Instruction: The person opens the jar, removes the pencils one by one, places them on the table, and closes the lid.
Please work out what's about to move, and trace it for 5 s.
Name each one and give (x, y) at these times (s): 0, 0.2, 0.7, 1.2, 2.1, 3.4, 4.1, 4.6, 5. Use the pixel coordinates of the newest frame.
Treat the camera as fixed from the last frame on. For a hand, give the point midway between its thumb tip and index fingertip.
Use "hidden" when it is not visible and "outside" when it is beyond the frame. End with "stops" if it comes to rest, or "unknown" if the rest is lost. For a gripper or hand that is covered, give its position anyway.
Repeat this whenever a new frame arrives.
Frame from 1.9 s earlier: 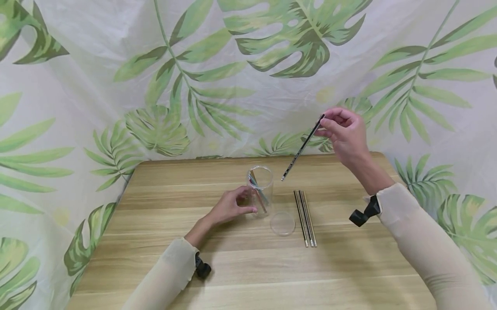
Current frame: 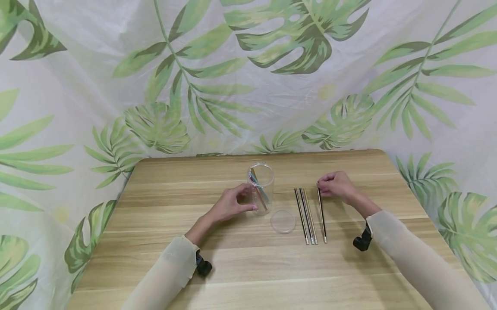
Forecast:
right hand: (307, 184) (306, 185) (303, 188) (301, 189) (301, 191) (288, 169) (261, 168) (251, 167) (248, 169)

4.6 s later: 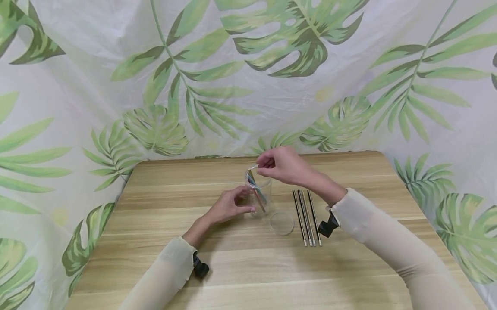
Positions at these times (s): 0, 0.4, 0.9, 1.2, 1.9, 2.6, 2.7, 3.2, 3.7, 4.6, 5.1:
yellow pencil: (258, 189) (258, 189) (258, 190) (258, 190) (257, 191) (257, 192) (257, 192) (255, 188) (257, 181) (263, 172) (268, 160)
right hand: (248, 169) (246, 171) (242, 174) (240, 175) (240, 176) (240, 178) (240, 178) (241, 172) (246, 163) (253, 152) (264, 133)

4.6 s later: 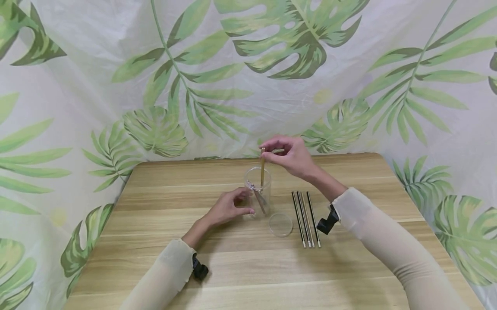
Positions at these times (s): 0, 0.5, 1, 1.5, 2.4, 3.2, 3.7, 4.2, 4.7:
yellow pencil: (262, 173) (267, 161) (280, 144) (303, 147) (321, 182) (324, 209) (323, 215) stops
right hand: (253, 153) (264, 134) (286, 117) (308, 117) (311, 153) (311, 180) (309, 188) (307, 190) (304, 191)

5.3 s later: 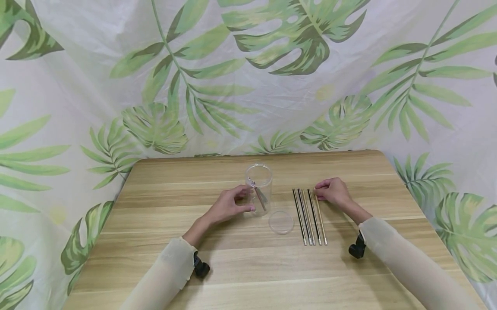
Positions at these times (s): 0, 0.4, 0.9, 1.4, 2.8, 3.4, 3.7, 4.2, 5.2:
right hand: (304, 190) (304, 190) (303, 191) (302, 181) (261, 169) (248, 179) (246, 182) (243, 182) (243, 178)

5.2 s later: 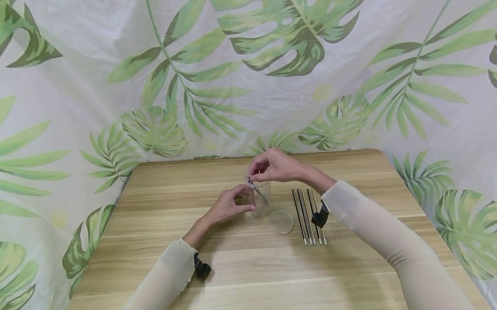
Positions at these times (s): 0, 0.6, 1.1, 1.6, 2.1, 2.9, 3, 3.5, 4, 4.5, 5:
red pencil: (253, 195) (253, 187) (261, 178) (262, 173) (265, 164) (272, 147) (274, 144) (292, 147) (311, 165) (322, 186) (329, 204)
right hand: (242, 179) (245, 170) (250, 160) (254, 151) (260, 141) (276, 120) (280, 117) (293, 117) (303, 135) (309, 157) (315, 174)

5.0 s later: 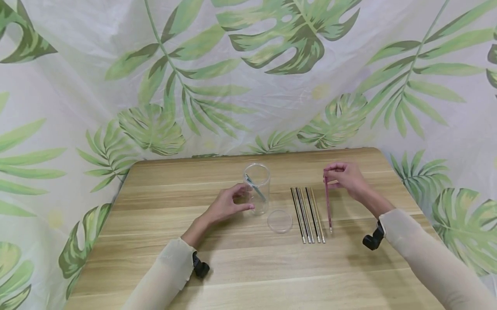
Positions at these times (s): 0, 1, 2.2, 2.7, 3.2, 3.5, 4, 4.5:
red pencil: (328, 202) (326, 214) (324, 214) stops
right hand: (313, 172) (310, 185) (306, 189) (307, 189) (306, 189) (307, 190) (306, 190) (307, 187)

